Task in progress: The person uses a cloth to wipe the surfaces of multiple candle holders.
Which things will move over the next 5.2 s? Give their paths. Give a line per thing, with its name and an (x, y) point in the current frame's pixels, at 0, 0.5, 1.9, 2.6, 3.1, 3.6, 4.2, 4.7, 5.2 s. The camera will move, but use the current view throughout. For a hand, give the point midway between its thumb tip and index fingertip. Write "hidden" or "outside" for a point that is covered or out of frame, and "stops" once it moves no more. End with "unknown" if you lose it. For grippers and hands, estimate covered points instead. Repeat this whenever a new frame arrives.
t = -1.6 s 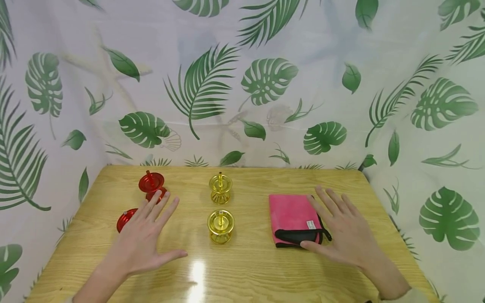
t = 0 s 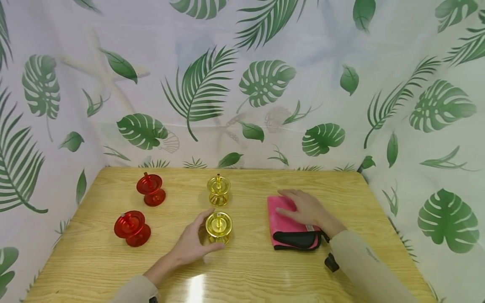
gold candle holder: (219, 228) (219, 228) (216, 227) (215, 224) (222, 220) (231, 225) (237, 229) (237, 232) (235, 235)
pink cloth with black trim: (292, 224) (292, 223) (294, 225) (286, 225) (275, 219) (268, 232) (276, 242) (275, 246) (251, 231)
left hand: (229, 219) (230, 219) (227, 217) (229, 216) (236, 211) (246, 216) (251, 222) (252, 227) (253, 230)
right hand: (282, 196) (280, 197) (286, 201) (289, 201) (284, 199) (271, 207) (264, 214) (256, 219) (254, 231)

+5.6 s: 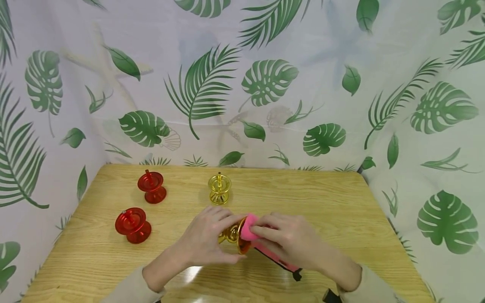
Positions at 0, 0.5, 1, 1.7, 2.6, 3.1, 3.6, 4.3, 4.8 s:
pink cloth with black trim: (261, 241) (273, 249) (272, 254) (272, 255) (274, 252) (272, 254) (270, 257) (273, 251) (275, 236)
left hand: (254, 230) (250, 227) (251, 227) (253, 229) (247, 229) (252, 230) (252, 231) (251, 228) (248, 218)
right hand: (258, 229) (264, 228) (253, 224) (255, 224) (267, 229) (255, 228) (255, 223) (265, 221) (276, 212)

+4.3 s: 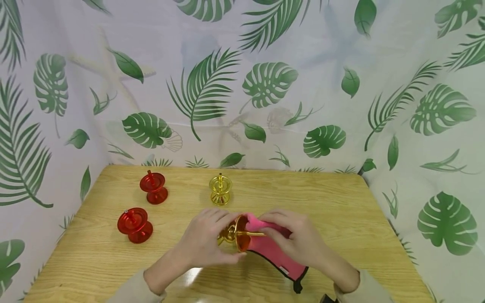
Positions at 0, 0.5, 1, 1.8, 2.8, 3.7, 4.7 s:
gold candle holder: (236, 233) (233, 225) (234, 224) (235, 228) (235, 233) stops
pink cloth with black trim: (273, 250) (274, 236) (268, 248) (269, 257) (268, 254) (268, 254) (263, 253)
left hand: (251, 228) (249, 218) (252, 214) (247, 218) (248, 219) (248, 221) (245, 223)
right hand: (265, 221) (276, 212) (262, 220) (259, 226) (264, 224) (263, 223) (257, 228)

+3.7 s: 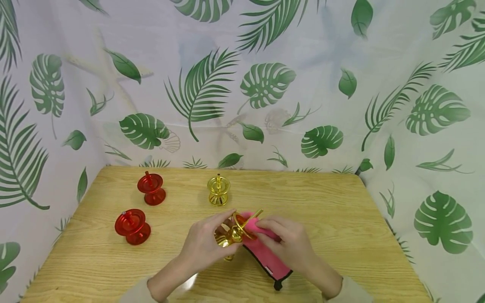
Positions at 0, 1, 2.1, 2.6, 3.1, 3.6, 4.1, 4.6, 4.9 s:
gold candle holder: (234, 233) (231, 234) (236, 234) (237, 235) (236, 235) (234, 222) (231, 218) (233, 220) (231, 222)
right hand: (261, 223) (255, 228) (262, 220) (262, 227) (263, 227) (271, 220) (266, 224) (261, 220) (255, 219)

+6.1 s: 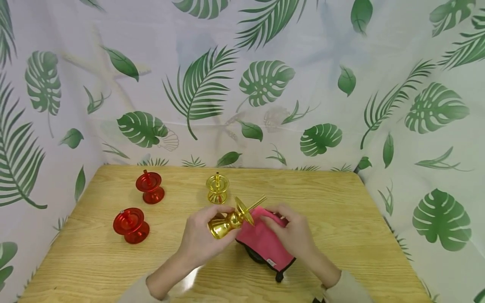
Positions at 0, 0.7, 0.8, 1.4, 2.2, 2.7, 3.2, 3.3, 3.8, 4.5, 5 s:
gold candle holder: (233, 220) (243, 241) (244, 243) (241, 242) (236, 237) (240, 241) (239, 244) (238, 240) (236, 217) (235, 213) (242, 218)
pink cloth with black trim: (266, 241) (272, 233) (272, 232) (254, 225) (253, 218) (271, 239) (269, 240) (266, 241) (259, 236) (256, 238) (261, 237)
left hand: (245, 215) (252, 235) (252, 235) (249, 234) (247, 231) (246, 233) (248, 236) (247, 234) (246, 213) (244, 203) (247, 203)
right hand: (267, 211) (263, 212) (263, 214) (263, 224) (261, 231) (257, 218) (258, 214) (259, 211) (265, 203) (268, 205) (269, 207)

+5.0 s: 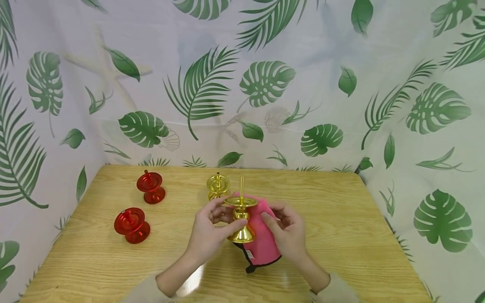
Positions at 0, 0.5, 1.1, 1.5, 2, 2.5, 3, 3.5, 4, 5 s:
pink cloth with black trim: (261, 237) (262, 232) (263, 234) (263, 240) (265, 239) (265, 235) (260, 218) (264, 237) (266, 237) (261, 225)
right hand: (269, 207) (263, 211) (264, 211) (266, 210) (267, 208) (266, 209) (260, 219) (266, 212) (269, 208) (262, 217)

